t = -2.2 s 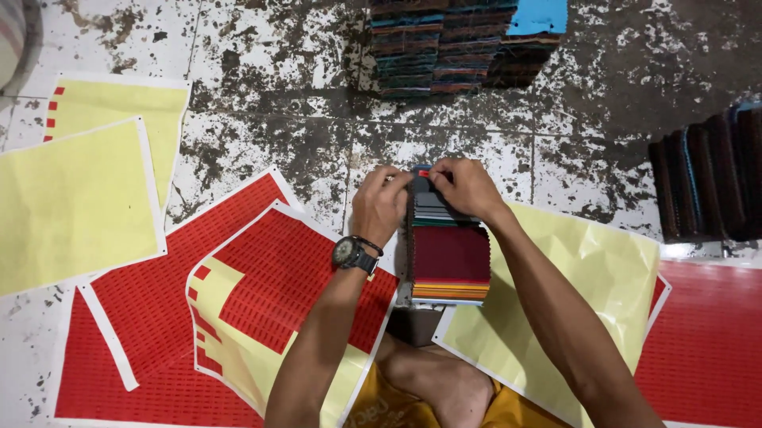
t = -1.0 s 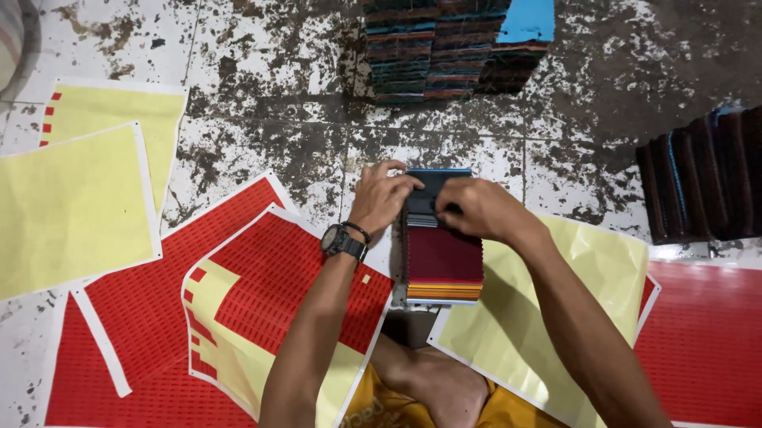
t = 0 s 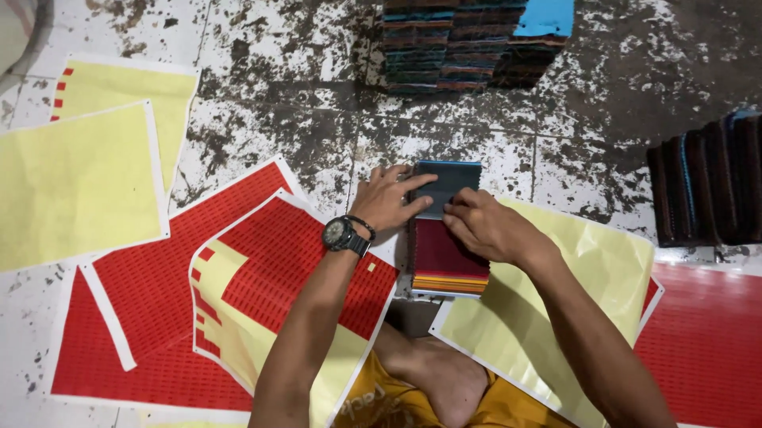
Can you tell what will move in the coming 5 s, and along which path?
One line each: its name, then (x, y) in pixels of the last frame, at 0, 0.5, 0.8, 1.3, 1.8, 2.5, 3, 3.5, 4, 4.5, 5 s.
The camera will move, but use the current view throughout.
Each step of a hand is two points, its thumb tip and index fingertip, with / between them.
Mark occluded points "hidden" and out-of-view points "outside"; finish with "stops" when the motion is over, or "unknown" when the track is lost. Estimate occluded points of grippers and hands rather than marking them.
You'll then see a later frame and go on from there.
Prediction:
partly peeled red sticker sheet: (288, 301) (288, 301) (288, 301) (286, 318) stops
left hand: (430, 197)/(431, 178) (355, 201)/(356, 181) (278, 328)/(268, 306) (317, 359)/(291, 341) (323, 346)/(313, 343) (316, 357)/(280, 331) (297, 360)/(263, 343) (311, 353)/(263, 333) (294, 355)/(250, 343) (304, 348)/(250, 337) (267, 355)/(231, 346)
right hand: (447, 222)/(449, 219) (452, 205)/(450, 198) (392, 302)/(373, 282) (323, 342)/(325, 324) (340, 354)/(326, 336) (323, 348)/(316, 336) (318, 326)/(324, 313) (326, 358)/(315, 344) (312, 325)/(315, 316) (325, 332)/(317, 308) (307, 327)/(304, 325)

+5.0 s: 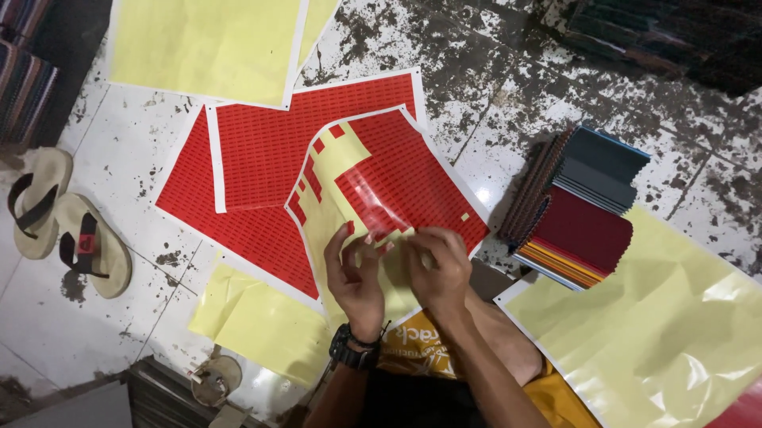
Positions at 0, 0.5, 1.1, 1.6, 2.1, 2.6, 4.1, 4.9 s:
fabric swatch book: (577, 207) (577, 207) (577, 207) (577, 207) (577, 207) (590, 215) (583, 224) (587, 221)
small red sticker: hidden hidden hidden hidden (673, 193) (629, 150) hidden hidden
left hand: (370, 249)/(342, 225) (369, 275)/(329, 231) (352, 226)/(346, 201) (518, 199)/(520, 176) (668, 169)/(671, 195) (582, 141)/(599, 135) (556, 148)/(594, 126) (568, 166)/(602, 130)
right hand: (407, 241)/(408, 238) (400, 232)/(415, 218) (389, 294)/(398, 283) (519, 266)/(535, 242) (678, 207)/(681, 194) (638, 164)/(635, 157) (621, 159)/(630, 168) (612, 163)/(605, 162)

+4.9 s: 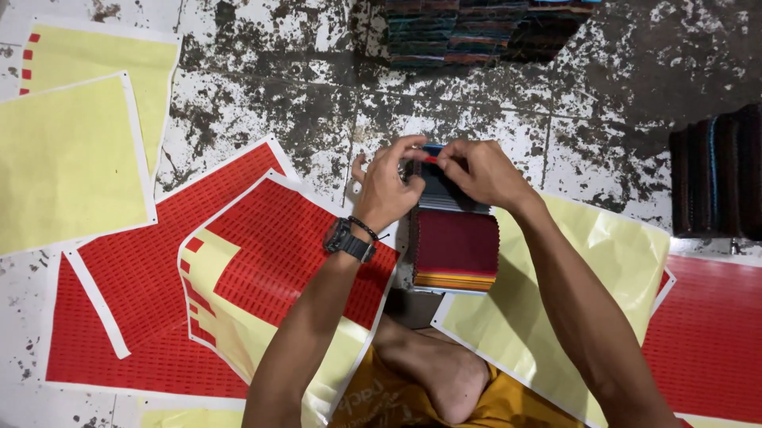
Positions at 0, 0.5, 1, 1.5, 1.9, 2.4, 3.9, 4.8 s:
small red sticker: hidden hidden hidden hidden hidden hidden (426, 167) (435, 153)
left hand: (414, 181)/(425, 141) (402, 164)/(425, 157) (411, 165)/(422, 160) (398, 164)/(421, 133) (404, 167)/(420, 134) (409, 156)/(426, 152) (418, 150)/(428, 137) (414, 161)/(429, 156)
right hand: (444, 166)/(441, 165) (445, 162)/(445, 160) (451, 154)/(452, 150) (448, 187)/(445, 174) (447, 163)/(445, 164) (444, 160)/(440, 157) (442, 177)/(439, 175) (445, 165)/(447, 151)

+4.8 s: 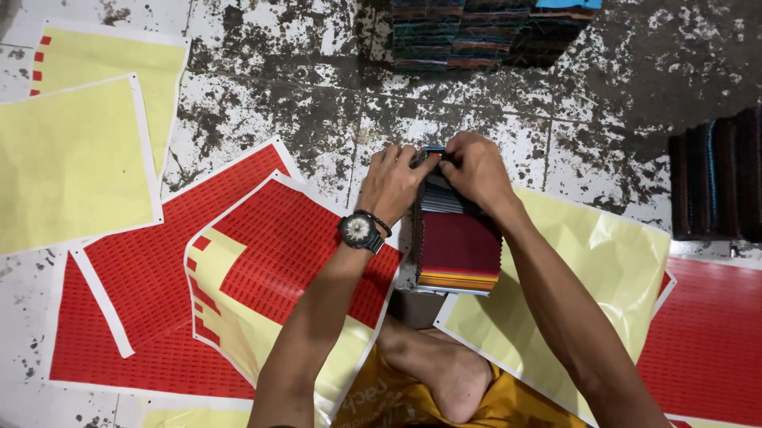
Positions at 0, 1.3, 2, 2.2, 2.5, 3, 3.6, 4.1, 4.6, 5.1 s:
small red sticker: hidden hidden (437, 157) (436, 157) (438, 158) (440, 155) (442, 146) (447, 137) (447, 133) (443, 131)
left hand: (415, 163)/(430, 159) (435, 136)/(448, 135) (413, 164)/(424, 160) (417, 164)/(429, 159) (415, 167)/(424, 159) (426, 178)/(430, 164) (397, 154)/(418, 152) (428, 184)/(436, 171) (428, 193)/(437, 182) (427, 183)/(430, 173)
right hand: (445, 167)/(447, 154) (440, 184)/(435, 183) (444, 166)/(440, 161) (447, 167)/(442, 162) (446, 167)/(442, 163) (448, 165)/(446, 159) (455, 165)/(449, 150) (456, 160)/(450, 142) (458, 156)/(452, 139) (458, 168)/(449, 136)

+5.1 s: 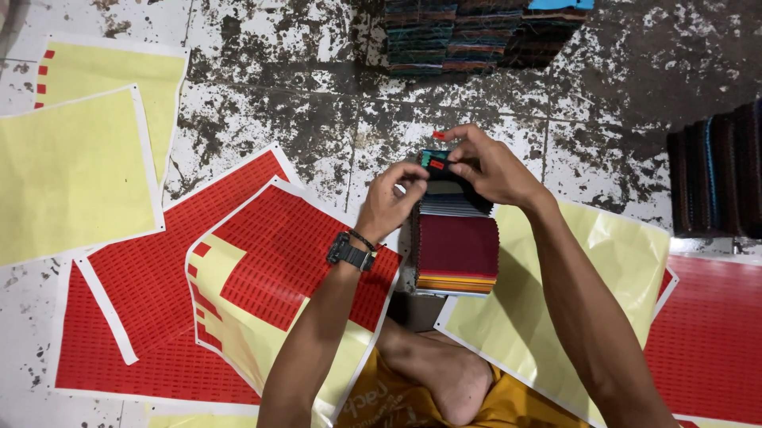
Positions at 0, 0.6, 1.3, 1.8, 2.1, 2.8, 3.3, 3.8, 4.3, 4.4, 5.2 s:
small red sticker: (439, 134) (441, 143) (448, 134) (450, 135) (446, 138) (460, 124) (452, 131) (456, 130) (443, 133) (443, 135) (444, 151)
left hand: (425, 186)/(428, 177) (428, 169)/(428, 164) (427, 174)/(430, 163) (430, 187)/(430, 165) (432, 187)/(432, 167) (427, 183)/(426, 175) (428, 186)/(428, 178) (427, 184)/(422, 166) (426, 185)/(428, 164) (426, 185)/(428, 165) (427, 191)/(430, 180)
right hand: (455, 171)/(446, 139) (450, 174)/(448, 147) (453, 180)/(452, 141) (457, 161)/(454, 140) (443, 172)/(450, 145) (447, 154)/(468, 129) (444, 159)/(457, 137) (451, 154)/(461, 138) (450, 166)/(452, 137) (451, 170)/(450, 140) (453, 180)/(450, 154)

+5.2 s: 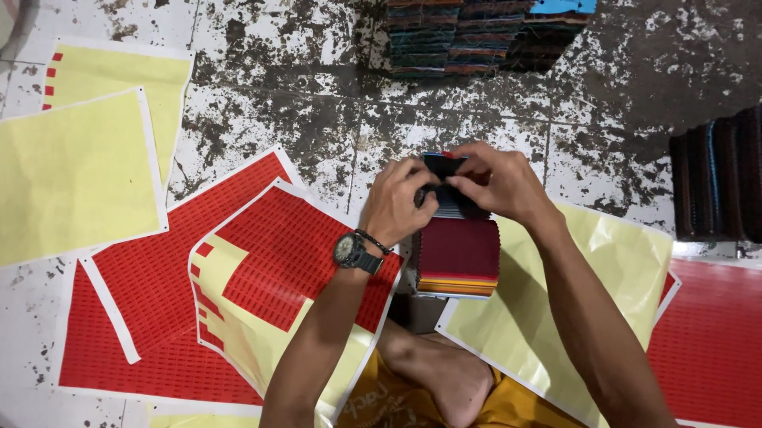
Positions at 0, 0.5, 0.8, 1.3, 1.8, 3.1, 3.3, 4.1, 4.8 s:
small red sticker: hidden hidden hidden hidden hidden (438, 181) (437, 179) (436, 161) hidden
left hand: (430, 195)/(433, 183) (424, 176)/(427, 166) (421, 177)/(425, 165) (422, 181)/(432, 168) (419, 180)/(424, 166) (416, 128)/(432, 133) (418, 128)/(429, 131) (416, 170)/(425, 165) (419, 169)/(434, 162)
right hand: (456, 184)/(453, 158) (444, 168)/(441, 164) (442, 169)/(441, 164) (450, 174)/(448, 168) (462, 163)/(465, 164) (449, 187)/(444, 186) (447, 186)/(445, 184) (444, 170)/(440, 166) (464, 163)/(464, 156)

